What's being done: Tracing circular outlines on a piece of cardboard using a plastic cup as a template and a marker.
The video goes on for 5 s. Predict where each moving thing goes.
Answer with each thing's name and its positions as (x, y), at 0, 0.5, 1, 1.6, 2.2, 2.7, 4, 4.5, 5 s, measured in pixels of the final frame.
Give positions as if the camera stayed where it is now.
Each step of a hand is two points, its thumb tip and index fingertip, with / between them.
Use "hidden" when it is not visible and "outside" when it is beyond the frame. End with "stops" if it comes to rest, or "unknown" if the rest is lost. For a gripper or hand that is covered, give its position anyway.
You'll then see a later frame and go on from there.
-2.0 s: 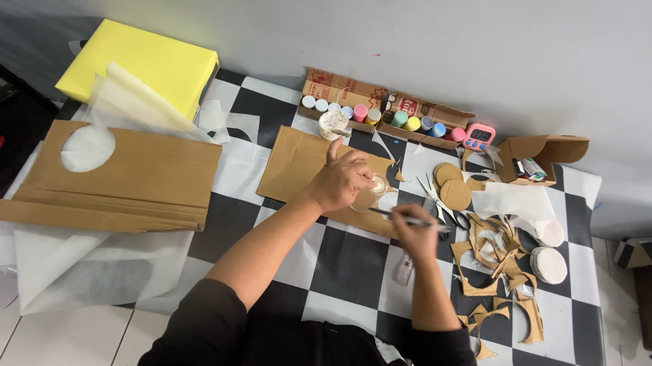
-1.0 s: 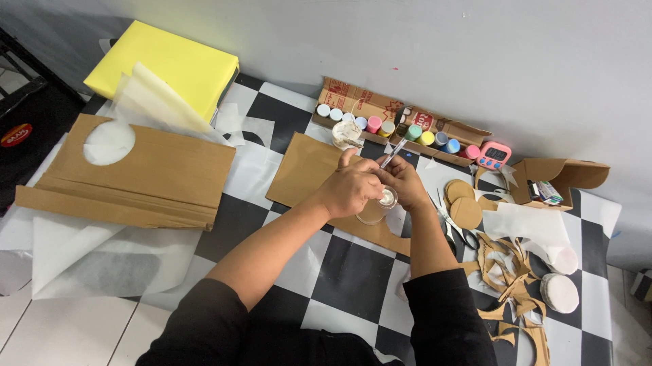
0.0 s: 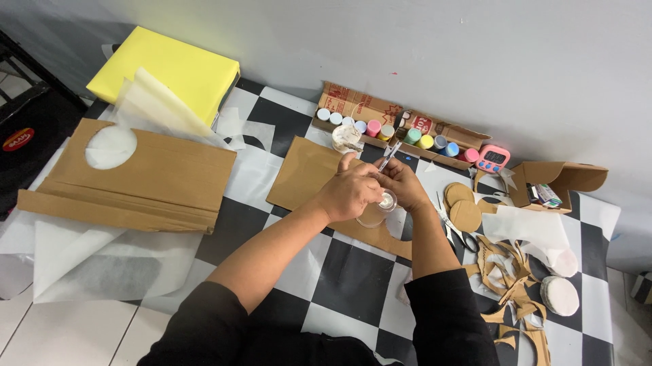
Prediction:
clear plastic cup: (377, 207) (378, 207) (377, 207) (378, 207) (378, 208) (379, 209) (326, 177) (326, 176) (336, 183)
marker pen: (389, 158) (397, 157) (395, 155) (407, 167) (427, 196) (423, 230) (423, 245) (424, 246) (431, 247)
left hand: (371, 193)/(382, 203) (372, 193)/(381, 203) (373, 193)/(380, 203) (374, 192)/(382, 202) (373, 193)/(382, 202) (372, 193)/(382, 203) (336, 190)/(309, 154) (334, 188)/(304, 152) (345, 201)/(319, 156)
right hand: (369, 173)/(370, 167) (379, 173)/(378, 164) (378, 173)/(376, 164) (392, 176)/(392, 168) (411, 198)/(412, 194) (412, 230)/(414, 228) (417, 233)/(416, 231) (414, 235)/(417, 235) (422, 234)/(424, 236)

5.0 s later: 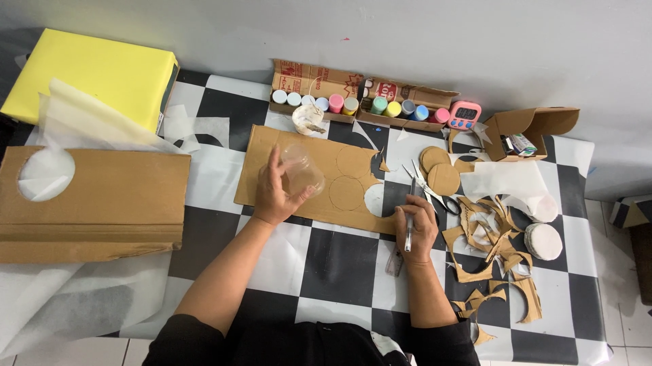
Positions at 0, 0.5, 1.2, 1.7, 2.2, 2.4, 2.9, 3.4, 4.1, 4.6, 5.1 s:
clear plastic cup: (302, 171) (324, 159) (328, 168) stops
marker pen: (411, 219) (405, 215) (375, 217) (379, 216) (379, 217) (381, 218) (381, 185) (367, 170) (373, 159) (370, 159) (369, 166)
cardboard piece with traced circles: (318, 180) (318, 180) (316, 196) stops
left hand: (315, 187)/(277, 144) (331, 175)/(318, 134) (329, 188)/(317, 154) (327, 187)/(309, 144) (327, 188)/(309, 141) (326, 188)/(309, 141) (325, 187)/(313, 153) stops
right hand: (399, 207)/(402, 208) (398, 204)/(398, 202) (370, 209)/(369, 209) (372, 210)/(370, 209) (372, 211)/(371, 211) (373, 212)/(371, 211) (370, 178)/(371, 175) (361, 166)/(365, 165) (353, 155)/(358, 153) (349, 157)/(353, 153) (354, 161)/(357, 157)

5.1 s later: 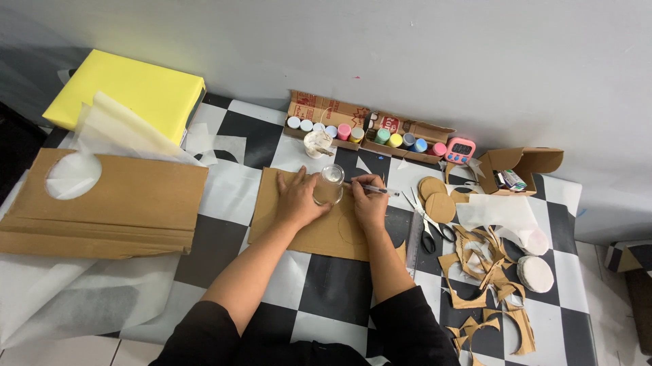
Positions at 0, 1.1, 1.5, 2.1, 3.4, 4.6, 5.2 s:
marker pen: (372, 188) (371, 214) (361, 224) (343, 207) (353, 215) (336, 213) (339, 218)
left hand: (330, 205)/(320, 176) (330, 204)/(319, 176) (330, 203)/(320, 176) (332, 208)/(319, 167) (324, 176)/(332, 182) stops
right hand: (358, 183)/(360, 179) (359, 206)/(359, 204) (349, 215)/(350, 212) (349, 182)/(335, 176) (341, 212)/(342, 210) (321, 208)/(320, 207) (327, 214)/(325, 213)

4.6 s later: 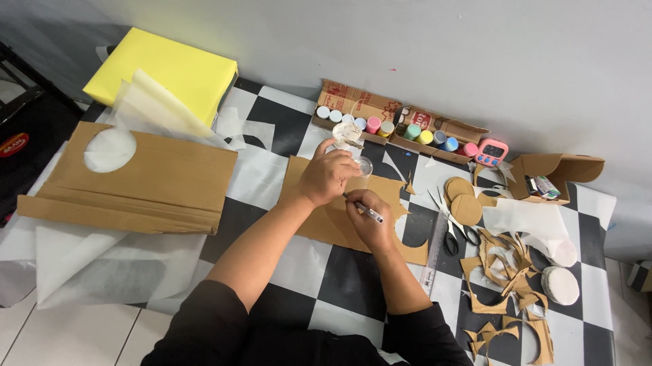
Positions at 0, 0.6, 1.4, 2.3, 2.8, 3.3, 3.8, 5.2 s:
clear plastic cup: (359, 175) (359, 176) (360, 172) (357, 177) (357, 178) (357, 178) (357, 178) (343, 170)
marker pen: (364, 208) (365, 214) (358, 210) (423, 167) (369, 140) (359, 136) (362, 134) (417, 191)
left hand: (351, 169)/(360, 176) (353, 168)/(361, 175) (353, 166)/(361, 175) (349, 166)/(358, 176) (348, 167)/(359, 177) (349, 169)/(360, 178) (350, 169)/(359, 178) (345, 170)/(339, 143)
right hand: (348, 202)/(348, 201) (353, 209)/(352, 208) (344, 202)/(342, 199) (411, 160)/(416, 154) (351, 156)/(352, 148) (344, 160)/(344, 153) (346, 155)/(347, 147) (409, 189)/(409, 182)

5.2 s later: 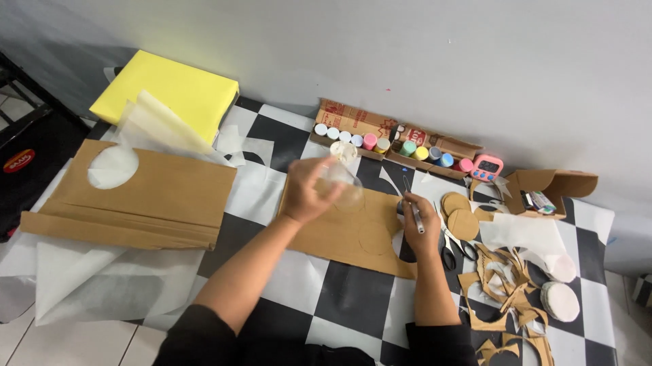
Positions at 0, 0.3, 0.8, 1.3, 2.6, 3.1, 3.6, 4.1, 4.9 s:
clear plastic cup: (340, 184) (311, 181) (333, 213) (351, 221) (355, 206) stops
marker pen: (414, 205) (405, 218) (403, 220) (412, 224) (417, 226) (417, 226) (425, 217) (421, 221) (390, 227)
white glue cup with brush: (343, 154) (343, 154) (343, 154) (343, 154) (343, 155) (301, 138) (295, 122) stops
left hand: (342, 184)/(335, 159) (307, 178)/(292, 149) (337, 232)/(330, 182) (347, 245)/(346, 202) (354, 168)/(332, 154) (309, 148)/(292, 139) (305, 136)/(278, 122) (284, 150)/(286, 160) (357, 227)/(353, 179)
right hand: (405, 203)/(406, 196) (396, 218)/(398, 207) (397, 221)/(396, 211) (408, 220)/(404, 220) (406, 220)/(413, 222) (408, 219)/(411, 220) (405, 215)/(418, 211) (416, 216)/(413, 214) (384, 228)/(386, 231)

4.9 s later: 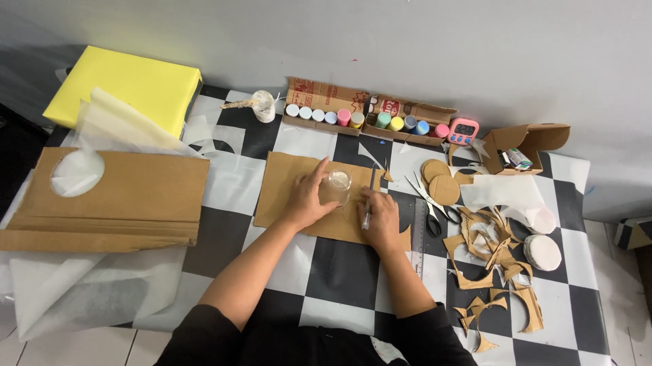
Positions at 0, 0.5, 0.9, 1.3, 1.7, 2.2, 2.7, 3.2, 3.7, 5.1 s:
clear plastic cup: (335, 188) (326, 198) (325, 201) stops
marker pen: (369, 201) (367, 203) (379, 208) (380, 212) (385, 203) (374, 214) (377, 229) (369, 232) (379, 222) (371, 224)
left hand: (336, 205)/(326, 157) (322, 221)/(313, 170) (321, 226)/(313, 173) stops
right hand: (363, 203)/(365, 205) (362, 205)/(360, 200) (374, 204)/(370, 196) (373, 204)/(376, 192) (381, 200)/(378, 193) (364, 208)/(365, 204) (364, 224)/(363, 224) (356, 228)/(354, 227) (367, 217)/(364, 216) (363, 220)/(359, 219)

